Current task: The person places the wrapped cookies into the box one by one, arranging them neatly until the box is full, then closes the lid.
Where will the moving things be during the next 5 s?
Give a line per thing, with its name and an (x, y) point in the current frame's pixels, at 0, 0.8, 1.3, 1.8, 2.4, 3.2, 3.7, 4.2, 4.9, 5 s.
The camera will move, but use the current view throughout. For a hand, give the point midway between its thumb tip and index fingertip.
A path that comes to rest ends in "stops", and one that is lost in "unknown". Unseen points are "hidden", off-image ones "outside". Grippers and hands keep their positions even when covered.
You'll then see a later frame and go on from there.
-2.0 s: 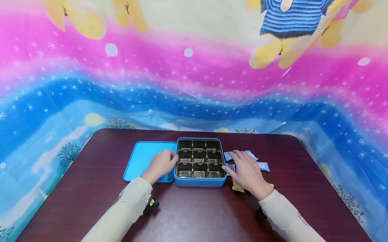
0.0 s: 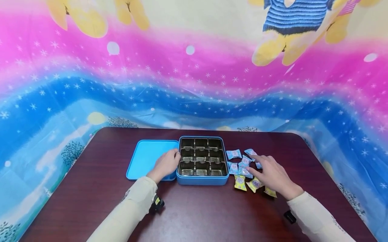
blue wrapped cookie: (245, 173) (245, 173) (245, 173) (245, 173) (245, 173) (245, 173) (245, 171) (248, 168) (245, 164) (243, 164)
right hand: (252, 163) (253, 170) (252, 173) (251, 174) (251, 175) (253, 175) (253, 172) (256, 169) (253, 164) (252, 164)

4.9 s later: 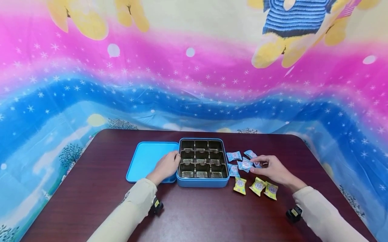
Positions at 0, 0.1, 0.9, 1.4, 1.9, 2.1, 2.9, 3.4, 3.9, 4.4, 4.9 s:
blue wrapped cookie: (245, 165) (244, 165) (236, 166) (229, 169) (225, 170) (223, 169) (219, 170) (218, 172) stops
right hand: (253, 166) (252, 166) (243, 168) (237, 169) (232, 170) (230, 170) (227, 170) (224, 170) stops

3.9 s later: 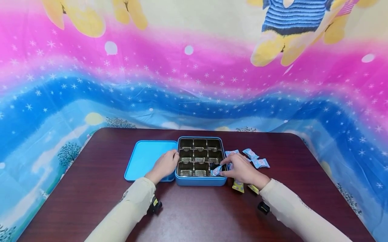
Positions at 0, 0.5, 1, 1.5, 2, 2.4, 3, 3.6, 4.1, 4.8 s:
right hand: (222, 170) (222, 170) (222, 167) (226, 163) (232, 162) (237, 161) (239, 163) (238, 167) (237, 171) (238, 173)

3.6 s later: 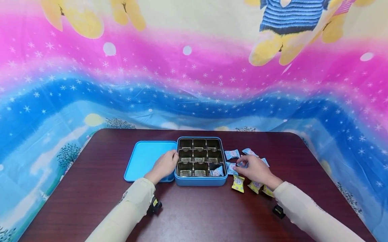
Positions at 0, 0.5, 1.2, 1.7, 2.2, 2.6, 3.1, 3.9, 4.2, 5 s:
blue wrapped cookie: (232, 169) (232, 169) (231, 166) (232, 165) (233, 166) (234, 165) (235, 165) (235, 166) (236, 164) (236, 160)

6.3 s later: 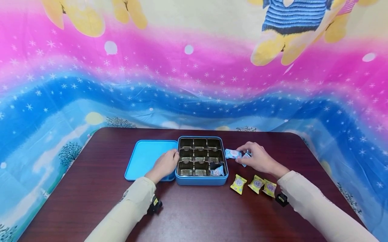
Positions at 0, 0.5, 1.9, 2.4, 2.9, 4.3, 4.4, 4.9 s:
blue wrapped cookie: (233, 155) (229, 156) (221, 163) (218, 163) (214, 165) (205, 168) stops
right hand: (238, 156) (234, 159) (225, 165) (223, 165) (219, 167) (209, 170) stops

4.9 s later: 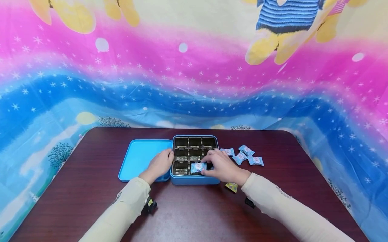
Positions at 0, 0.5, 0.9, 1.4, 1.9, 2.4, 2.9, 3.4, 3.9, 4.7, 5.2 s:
right hand: (202, 169) (201, 169) (200, 170) (198, 171) (199, 171) (199, 170) (202, 166) (206, 164) (209, 163) (216, 162) (222, 161)

